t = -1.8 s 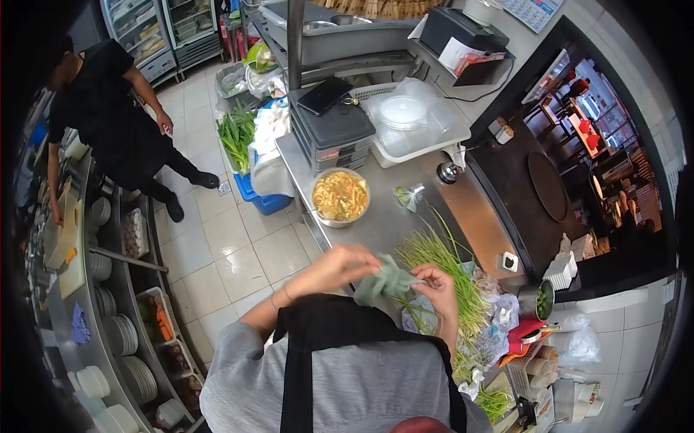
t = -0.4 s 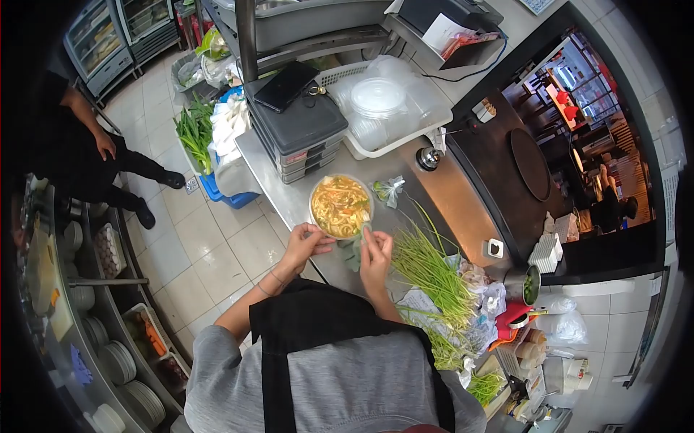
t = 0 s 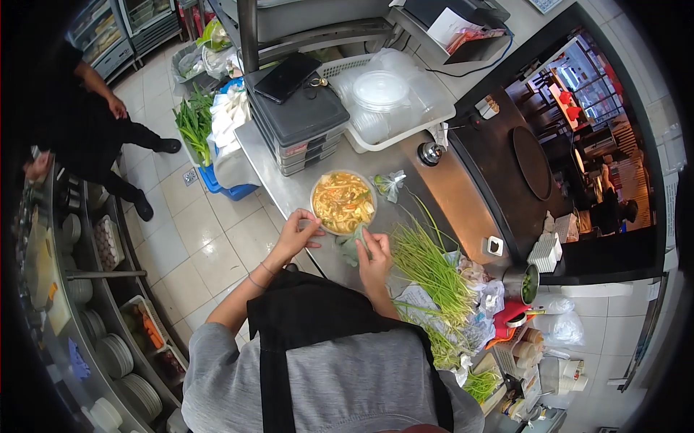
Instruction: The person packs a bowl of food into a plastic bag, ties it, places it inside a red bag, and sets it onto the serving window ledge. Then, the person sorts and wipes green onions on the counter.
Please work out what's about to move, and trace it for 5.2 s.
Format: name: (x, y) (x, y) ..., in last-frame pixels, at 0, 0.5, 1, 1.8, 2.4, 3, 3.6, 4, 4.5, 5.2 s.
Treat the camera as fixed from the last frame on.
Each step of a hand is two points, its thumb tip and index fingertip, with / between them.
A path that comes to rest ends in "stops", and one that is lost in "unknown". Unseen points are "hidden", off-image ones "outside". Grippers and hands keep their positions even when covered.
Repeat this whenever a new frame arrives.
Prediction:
green cloth: (350, 248) (352, 249) (357, 254) (359, 249) (352, 255) (370, 248) (402, 266) (450, 239) (383, 179) (451, 198)
round plastic bowl of food: (343, 202) (346, 204) (347, 206) (347, 207) (356, 208) stops
left hand: (319, 221)/(315, 223) (328, 229)/(328, 233) (337, 169)/(332, 169) (314, 203)/(313, 204) (333, 227)/(332, 231) (332, 229)/(333, 232) (374, 271)/(377, 260) (424, 269)/(437, 253) (352, 171)/(354, 174) (442, 191)/(438, 181)
right hand: (358, 242)/(365, 228) (355, 242)/(365, 228) (372, 249)/(375, 234) (369, 249)/(374, 235) (357, 259)/(353, 241) (387, 250)/(388, 236) (420, 267)/(429, 251) (457, 245)/(464, 233) (398, 188)/(377, 180) (458, 193)/(464, 182)

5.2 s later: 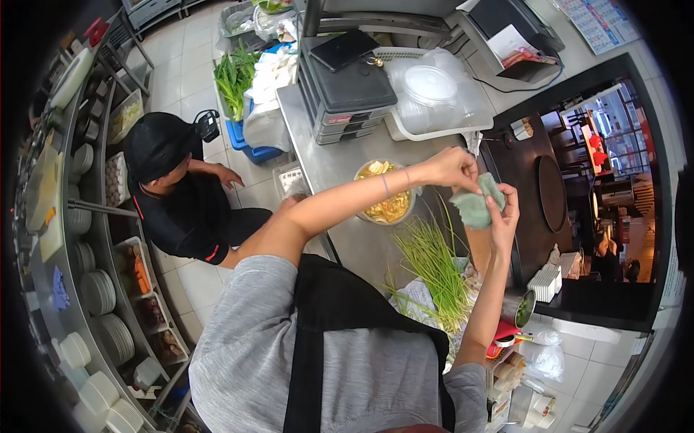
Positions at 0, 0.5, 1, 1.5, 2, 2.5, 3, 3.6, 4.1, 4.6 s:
clear round plastic lid: hidden hidden hidden hidden hidden hidden (465, 93) (467, 90) (503, 128) (386, 183)
left hand: (474, 192)/(471, 182) (481, 186)/(497, 173) (434, 103)/(446, 81) (423, 110)/(432, 87) (451, 108)/(460, 95) (453, 111)/(460, 96) (444, 104)/(460, 94) (448, 107)/(463, 93) (467, 100)/(477, 82) (366, 151)/(369, 156)
right hand: (488, 198)/(495, 188) (506, 197)/(513, 188) (456, 118)/(466, 107) (455, 107)/(467, 102) (459, 107)/(457, 107) (458, 103)/(455, 104) (466, 98)/(469, 96) (480, 90)/(479, 89) (510, 134)/(508, 127) (415, 178)/(411, 172)

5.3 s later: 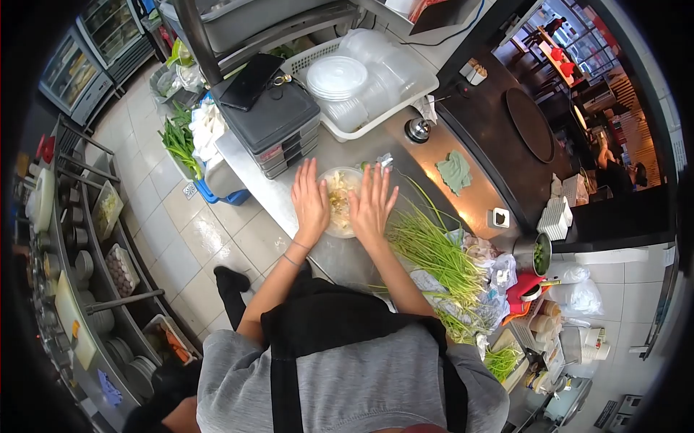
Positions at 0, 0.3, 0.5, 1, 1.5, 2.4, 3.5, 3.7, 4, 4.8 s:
left hand: (325, 182)/(318, 160) (339, 185)/(332, 162) (338, 184)/(324, 158) (481, 290)/(482, 275) (530, 323)/(521, 329) (517, 310)/(514, 310) (312, 189)/(303, 184) (302, 187)/(296, 178) (294, 203)/(310, 186) (442, 292)/(450, 292)
right hand: (352, 191)/(370, 167) (342, 195)/(353, 167) (356, 187)/(371, 163) (509, 288)/(492, 285) (531, 314)/(534, 318) (492, 370)/(496, 375) (376, 212)/(374, 214) (380, 202)/(378, 201) (384, 191)/(367, 178) (522, 312)/(523, 311)

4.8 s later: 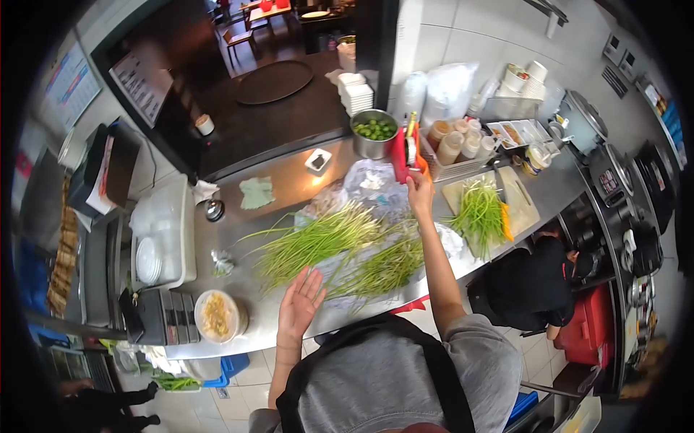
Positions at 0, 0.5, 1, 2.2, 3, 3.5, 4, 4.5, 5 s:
clear plastic bag: hidden hidden hidden hidden hidden hidden (452, 82) (448, 31) (381, 119)
left hand: (294, 281)/(308, 268) (406, 171)/(412, 178) (415, 174)/(413, 176) (193, 320)/(185, 320) (202, 335)/(200, 325) (202, 334)/(184, 332) (251, 325)/(236, 319) (383, 223)/(384, 192) (333, 204)/(330, 195)
right hand: (408, 176)/(410, 173) (416, 174)/(414, 176) (425, 251)/(426, 253) (242, 312)/(249, 313) (230, 306)/(238, 293) (373, 118)/(378, 87) (452, 59)/(450, 59) outside (348, 221)/(307, 163)

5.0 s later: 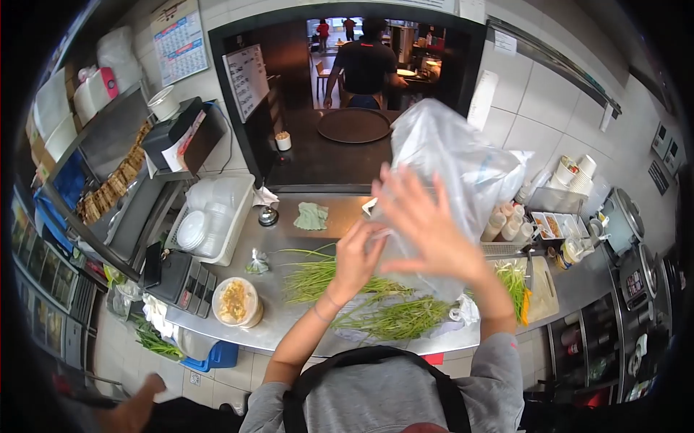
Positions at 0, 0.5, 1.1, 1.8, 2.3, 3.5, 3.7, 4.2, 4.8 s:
round plastic bowl of food: (237, 303) (237, 303) (237, 303) (237, 303) (237, 303) (215, 310) stops
clear round plastic lid: (234, 301) (234, 301) (234, 301) (234, 301) (234, 301) (210, 308) stops
clear plastic bag: (437, 179) (313, 279) (318, 325) (299, 343) (275, 359) (223, 323) (239, 331) (247, 333) (238, 321)
left hand: (382, 236)/(382, 227) (277, 311)/(282, 317) (280, 331)/(289, 335) (269, 367)/(269, 363) (263, 387)/(256, 378) (235, 328)/(214, 316) (250, 333)/(227, 313) (229, 330)/(228, 323) (219, 314)/(213, 309)
right hand: (392, 247)/(378, 192) (374, 289)/(368, 291) (353, 320)/(346, 317) (323, 313)/(318, 312) (292, 336)/(287, 332) (254, 300)/(253, 299) (254, 300)/(256, 299) (263, 297)/(262, 296) (258, 298)/(252, 294)

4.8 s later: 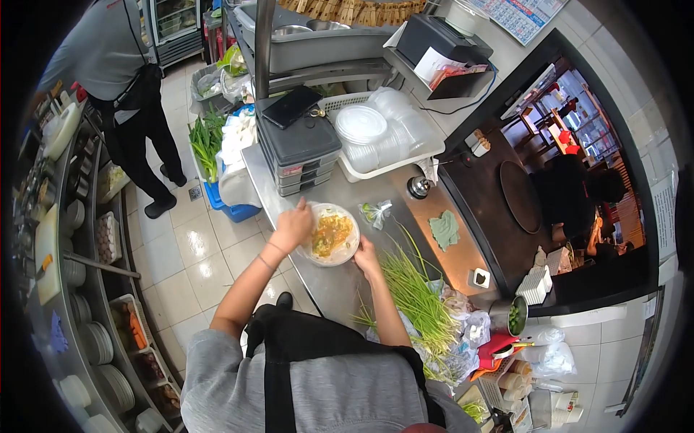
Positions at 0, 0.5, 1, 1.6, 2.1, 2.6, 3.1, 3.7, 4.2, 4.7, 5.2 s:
clear plastic bag: (312, 240) (323, 249) (336, 219) (334, 227) (332, 225) (324, 220) (330, 225) (328, 225) (328, 228) (332, 229) (325, 229)
left hand: (306, 219)/(304, 207) (294, 252)/(285, 230) (311, 195)/(322, 180) (284, 206)/(296, 211) (275, 203)/(294, 203) (301, 193)/(316, 193) (327, 210)/(334, 195) (341, 202)/(340, 217) (336, 235)/(337, 234) (330, 226)/(331, 218) (335, 215)/(336, 218)
right hand: (350, 244)/(348, 234) (349, 263)/(354, 260) (378, 210)/(386, 215) (389, 222)/(379, 221) (385, 215)/(373, 211) (340, 237)/(341, 218) (349, 210)/(344, 204) (338, 229)/(340, 220) (335, 208)/(332, 206) (329, 227)/(332, 201) (334, 230)/(332, 219)

